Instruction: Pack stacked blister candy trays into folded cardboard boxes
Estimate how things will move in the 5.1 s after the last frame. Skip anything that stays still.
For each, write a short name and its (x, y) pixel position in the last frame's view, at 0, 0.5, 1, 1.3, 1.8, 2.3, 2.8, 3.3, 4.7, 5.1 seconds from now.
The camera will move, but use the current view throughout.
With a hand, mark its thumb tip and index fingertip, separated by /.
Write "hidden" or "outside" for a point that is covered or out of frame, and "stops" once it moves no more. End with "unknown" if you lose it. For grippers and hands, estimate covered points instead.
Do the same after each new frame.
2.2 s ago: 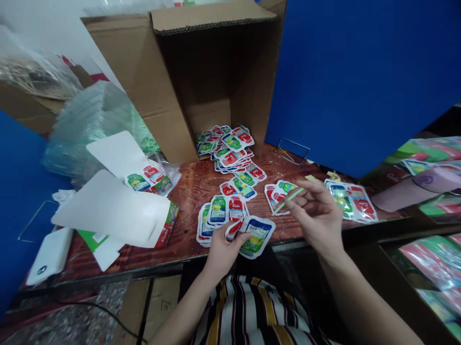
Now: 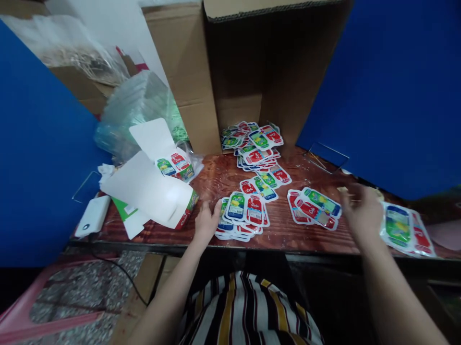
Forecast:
stack of red and green candy packs: (242, 216) (232, 216) (229, 221) (231, 224) (233, 220) (224, 219) (221, 217) (228, 215) (226, 212) (227, 209)
red and green twin candy pack: (259, 189) (259, 189) (259, 189) (259, 189) (259, 189) (258, 190) (235, 206) (231, 210) hidden hidden
red and green twin candy pack: (274, 176) (274, 176) (274, 176) (274, 176) (274, 176) (274, 176) (274, 176) (274, 175) (234, 207) hidden
right hand: (337, 192)/(346, 188) (242, 209)/(247, 200) (245, 213)/(244, 204) (244, 212)/(244, 205) (244, 217)/(243, 204) (253, 203)/(252, 191) (238, 218)/(232, 206) (254, 187)/(257, 181) (257, 217)/(238, 206) (242, 218)/(245, 189)

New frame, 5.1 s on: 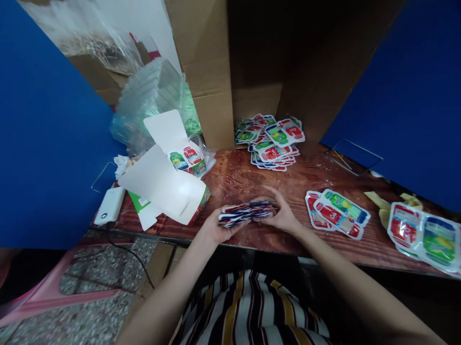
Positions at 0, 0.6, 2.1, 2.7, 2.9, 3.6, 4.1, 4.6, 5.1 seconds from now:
red and green twin candy pack: (342, 213) (342, 213) (348, 208) (343, 195) (343, 207) (333, 201) (341, 197) (340, 198) (366, 193)
right hand: (257, 220)/(261, 188) (254, 216)/(255, 198) (310, 215)/(319, 195) (343, 212)/(342, 199) (317, 219)/(321, 206) (332, 216)/(324, 205) (336, 213)/(326, 201) (322, 215)/(325, 211) (359, 213)/(348, 200)

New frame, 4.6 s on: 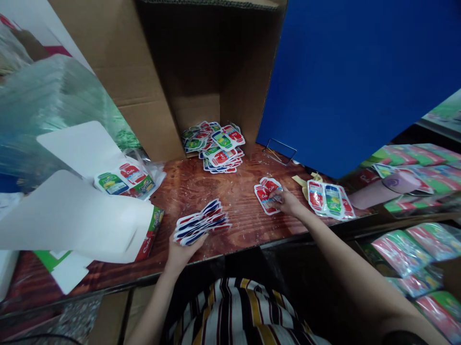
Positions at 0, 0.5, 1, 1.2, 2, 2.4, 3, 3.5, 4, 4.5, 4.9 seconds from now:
red and green twin candy pack: (272, 189) (283, 182) (283, 193) (283, 193) (283, 193) (283, 193) (283, 193) (283, 193) (283, 193) (283, 193) (290, 192)
red and green twin candy pack: (266, 200) (266, 200) (269, 195) (274, 196) (226, 192) (222, 195) (218, 194) (216, 197) (203, 189) (199, 214) hidden
right hand: (269, 203)/(270, 199) (289, 195)/(282, 187) (281, 200)/(265, 199) (271, 197)/(264, 202) (239, 187)/(242, 171) (236, 189)/(239, 171) (233, 189)/(233, 188) (232, 189)/(233, 191) (224, 188)/(227, 189) (215, 206)/(211, 211) (271, 198)/(283, 187)

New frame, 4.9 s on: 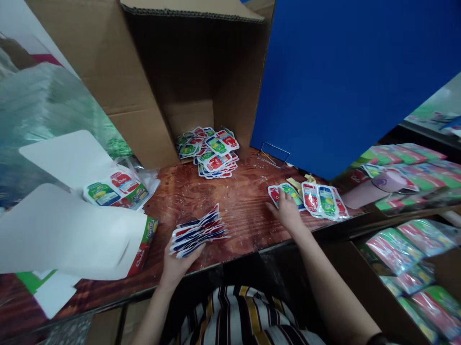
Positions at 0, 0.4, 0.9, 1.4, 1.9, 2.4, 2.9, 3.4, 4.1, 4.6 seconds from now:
red and green twin candy pack: (285, 196) (283, 192) (182, 216) hidden hidden hidden hidden hidden hidden hidden
red and green twin candy pack: (223, 143) (223, 143) (223, 143) (223, 143) (222, 140) (216, 175) (204, 216) (204, 223) stops
left hand: (202, 245)/(197, 236) (203, 245)/(197, 233) (205, 249)/(195, 231) (203, 246)/(195, 230) (205, 250)/(196, 233) (206, 249)/(195, 229) (204, 249)/(193, 228) (205, 253)/(193, 229) stops
right hand: (267, 202)/(278, 190) (283, 202)/(278, 192) (199, 211)/(198, 213) (182, 202)/(189, 201) (222, 151)/(224, 138) (225, 180)/(221, 177) (218, 225)/(216, 222) (218, 223)/(216, 219) (228, 213)/(225, 214) (227, 219)/(224, 214)

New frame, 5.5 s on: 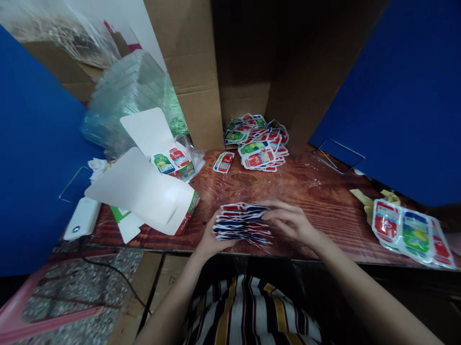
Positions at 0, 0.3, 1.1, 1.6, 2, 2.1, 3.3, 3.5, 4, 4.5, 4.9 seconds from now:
stack of red and green candy packs: (242, 223) (242, 224) (241, 223) (241, 224) (241, 222) (241, 223) (242, 217) (242, 225) (241, 213) (240, 222) (249, 216)
left hand: (239, 240)/(230, 212) (239, 241)/(230, 212) (240, 240)/(232, 212) (240, 240)/(232, 212) (240, 240)/(231, 213) (240, 240)/(231, 213) (240, 232)/(225, 204) (240, 239)/(229, 211) (240, 222)/(230, 202) (239, 218)/(242, 215) (240, 211)/(244, 206)
right hand: (273, 220)/(262, 221) (271, 227)/(263, 221) (272, 236)/(262, 228) (269, 230)/(262, 228) (270, 239)/(262, 227) (269, 239)/(263, 227) (248, 234)/(257, 203) (249, 241)/(251, 213) (246, 226)/(249, 205) unknown

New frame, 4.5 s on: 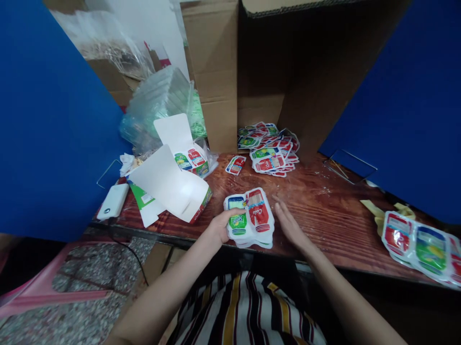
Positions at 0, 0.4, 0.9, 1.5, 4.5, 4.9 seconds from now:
stack of red and green candy packs: (249, 218) (258, 211) (256, 238) (263, 213) (224, 225) (236, 232)
folded cardboard box with white flaps: (174, 185) (174, 185) (174, 185) (174, 185) (170, 189) (199, 188)
left hand: (248, 213)/(250, 212) (250, 205)/(254, 202) (255, 224)/(257, 225) (238, 198)/(244, 219) (219, 228)/(205, 212) (231, 236)/(220, 217)

